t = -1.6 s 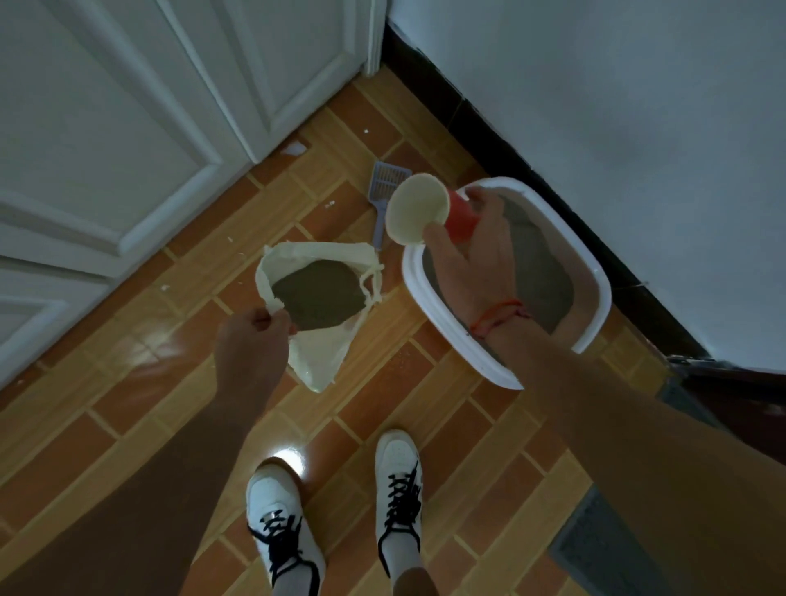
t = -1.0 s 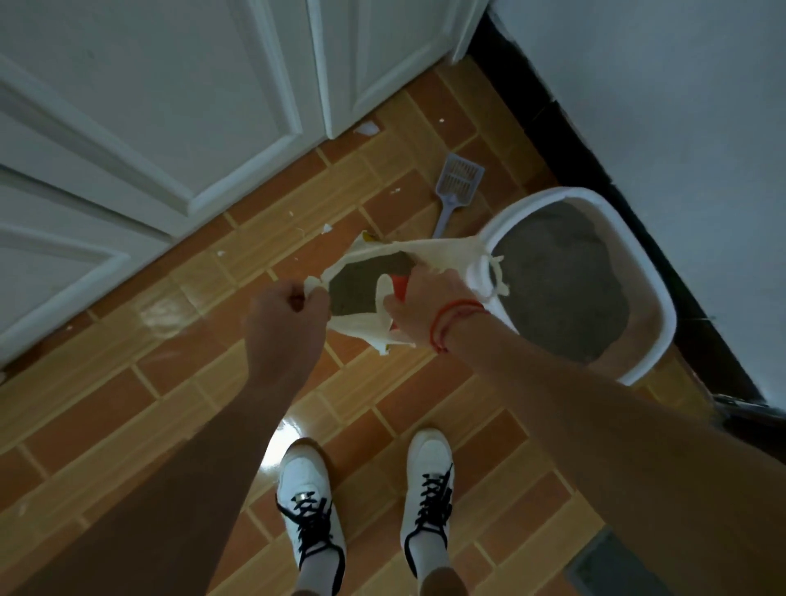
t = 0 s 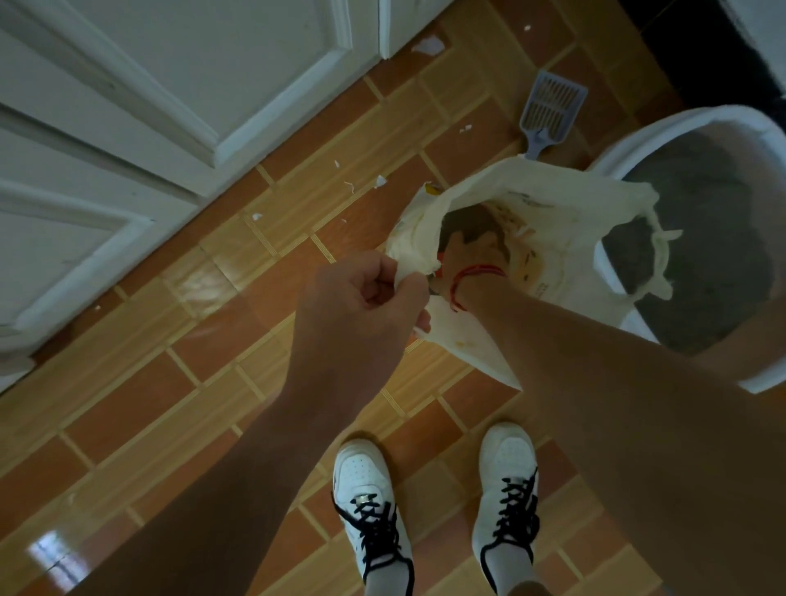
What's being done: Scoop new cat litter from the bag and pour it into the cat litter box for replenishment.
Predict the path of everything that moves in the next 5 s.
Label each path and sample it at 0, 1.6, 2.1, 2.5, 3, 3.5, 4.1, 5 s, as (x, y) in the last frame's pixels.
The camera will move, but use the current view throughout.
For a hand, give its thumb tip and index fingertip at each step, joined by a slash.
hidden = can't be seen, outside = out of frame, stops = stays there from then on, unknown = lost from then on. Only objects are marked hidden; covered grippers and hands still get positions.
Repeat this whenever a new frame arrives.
red paper cup: hidden (672, 155) outside outside outside outside (767, 135) (467, 266)
white cat litter bag: (516, 261) (592, 268) (609, 243) (623, 242) (608, 239) (605, 241) (590, 264) (548, 247)
left hand: (419, 280)/(430, 297) (533, 278)/(561, 287) (630, 304)/(629, 316) (647, 302)/(664, 299) (642, 293)/(636, 294) (632, 295)/(631, 302) (558, 271)/(573, 290) (429, 271)/(449, 279)
right hand: (429, 274)/(463, 238) outside outside unknown

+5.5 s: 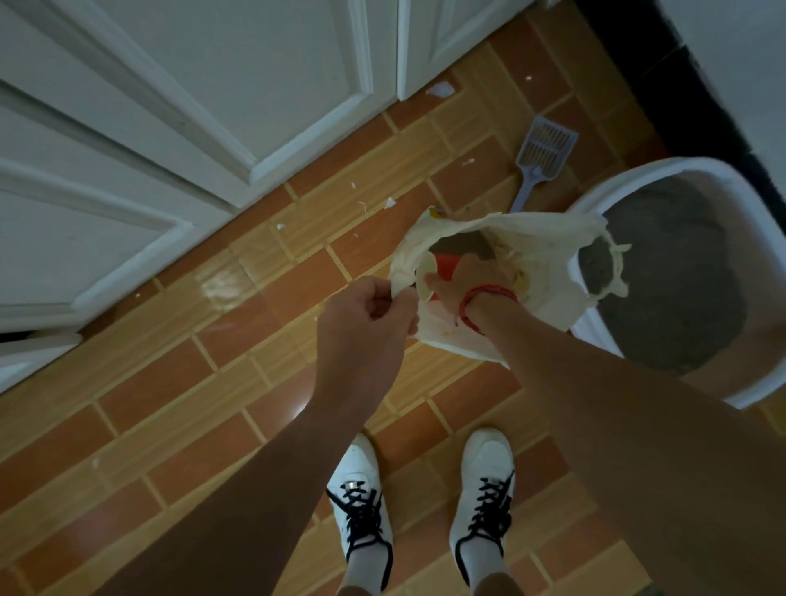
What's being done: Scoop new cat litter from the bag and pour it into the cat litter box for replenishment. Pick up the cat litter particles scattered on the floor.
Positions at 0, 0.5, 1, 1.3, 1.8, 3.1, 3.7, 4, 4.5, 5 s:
white cat litter bag: (497, 280) (472, 275) (463, 273) (460, 275) (425, 280) (169, 298) (185, 310) (158, 306) stops
left hand: (408, 291)/(416, 295) (418, 292)/(425, 295) (418, 289)/(429, 293) (424, 293)/(434, 302) (321, 293)/(341, 302) outside outside outside unknown
right hand: (422, 266)/(462, 273) (467, 268)/(479, 271) (601, 246)/(633, 236) (614, 240)/(604, 263) (548, 228)/(534, 257) (14, 216)/(33, 240) (87, 246)/(91, 281) (12, 240)/(88, 207) unknown

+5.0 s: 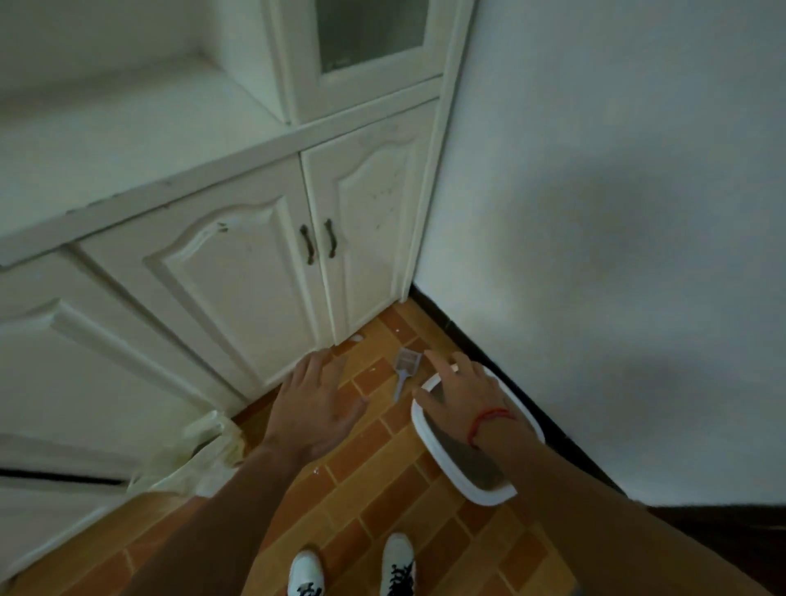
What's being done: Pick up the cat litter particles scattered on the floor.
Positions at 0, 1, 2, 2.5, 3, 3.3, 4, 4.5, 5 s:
left hand: (367, 392)/(343, 355) (345, 511)/(340, 429) (381, 488)/(371, 469) (387, 475)/(380, 456) (372, 452)/(380, 451) (363, 454)/(380, 455) (365, 457)/(381, 461) (375, 467)/(389, 470) (370, 467)/(383, 470)
right hand: (419, 385)/(427, 351) (414, 506)/(446, 449) (422, 492)/(426, 472) (416, 482)/(421, 469) (407, 481)/(408, 477) (401, 479)/(399, 479) (400, 480)/(400, 481) (384, 484)/(385, 485) (398, 484)/(402, 486)

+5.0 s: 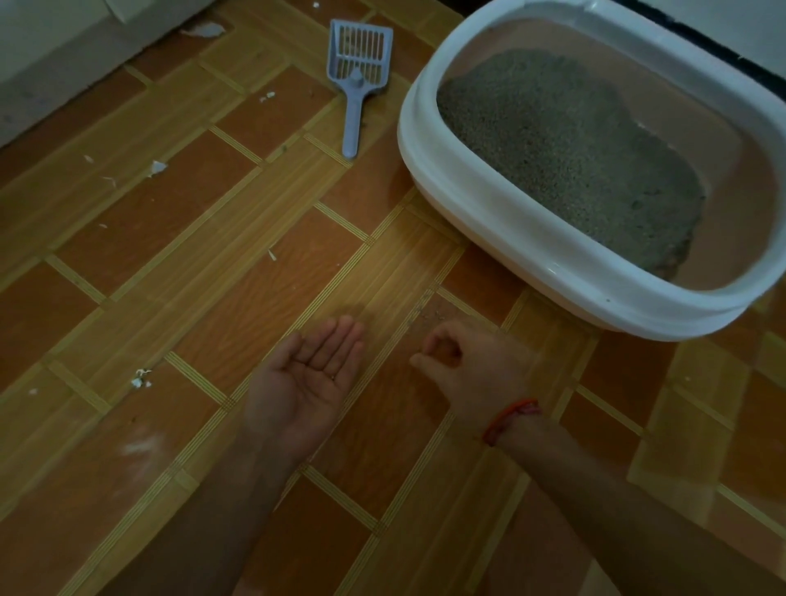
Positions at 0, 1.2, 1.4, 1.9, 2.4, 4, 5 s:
left hand: (310, 328)/(352, 324) (273, 329)/(310, 322) (304, 333)/(340, 328) (363, 337)/(399, 340) (352, 338)/(390, 340) stops
right hand: (411, 355)/(426, 356) (337, 261)/(339, 269) (349, 322)/(349, 330) (416, 336)/(411, 333) (442, 310)/(443, 310) (434, 328)/(430, 329) (451, 310)/(452, 315)

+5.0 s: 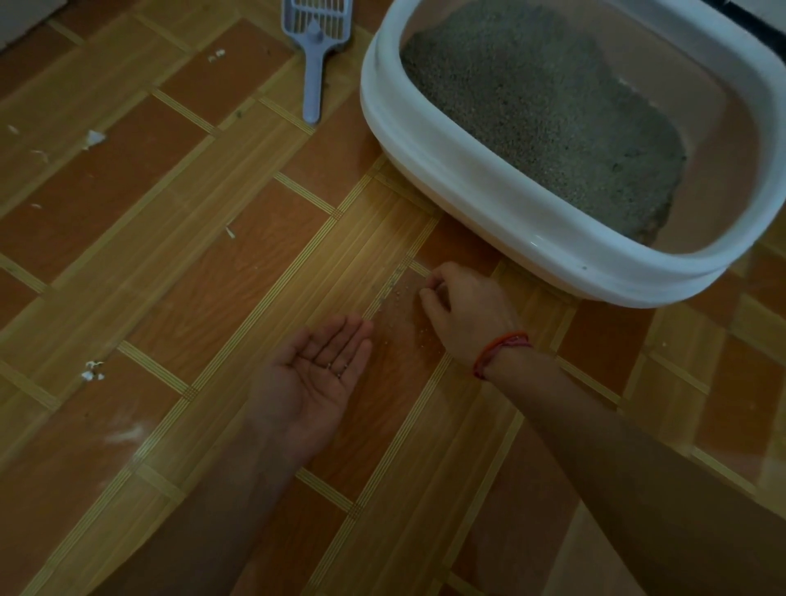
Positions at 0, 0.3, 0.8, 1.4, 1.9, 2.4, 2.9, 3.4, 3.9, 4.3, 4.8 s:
small bunch of litter granules: (330, 367) (333, 370) (327, 370) (326, 368) (324, 365) (324, 366) (318, 366) stops
left hand: (319, 324)/(356, 322) (324, 330)/(364, 328) (319, 325)/(357, 326) (315, 323)/(353, 324) (313, 322)/(350, 321) (317, 324)/(355, 322) (312, 323)/(346, 322) (303, 322)/(338, 321) stops
right hand: (424, 285)/(425, 290) (343, 360)/(347, 357) (354, 341)/(351, 329) (406, 282)/(403, 280) (404, 275)/(401, 277) (349, 338)/(347, 338) (368, 317)/(367, 319) (378, 304)/(376, 304) (351, 313)/(350, 316) (338, 323)/(332, 322) (402, 264)/(400, 263)

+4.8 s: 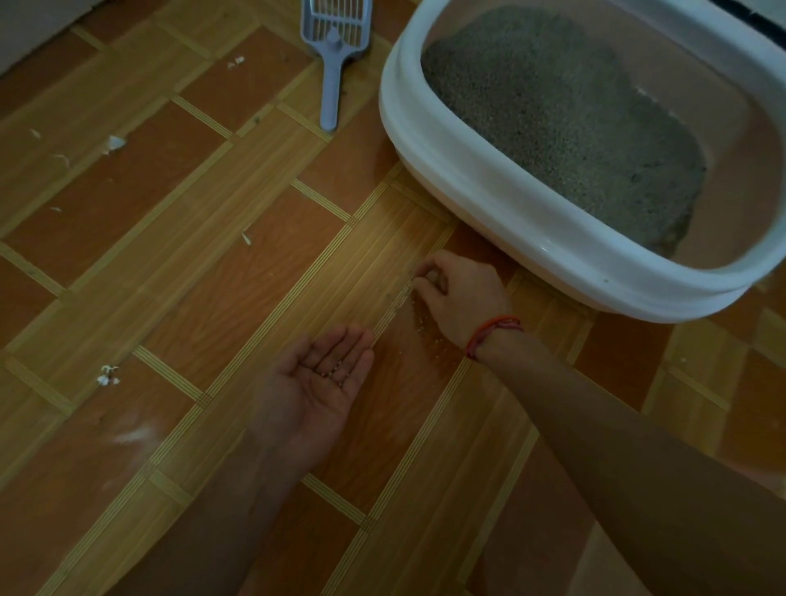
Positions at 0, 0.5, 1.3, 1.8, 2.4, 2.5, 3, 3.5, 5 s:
right hand: (418, 273)/(416, 272) (413, 270)/(414, 276) (332, 362)/(339, 355) (392, 284)/(393, 288) (390, 283)/(389, 289) (388, 284)/(389, 292) (341, 352)/(345, 356) (387, 277)/(387, 278) (333, 354)/(333, 354)

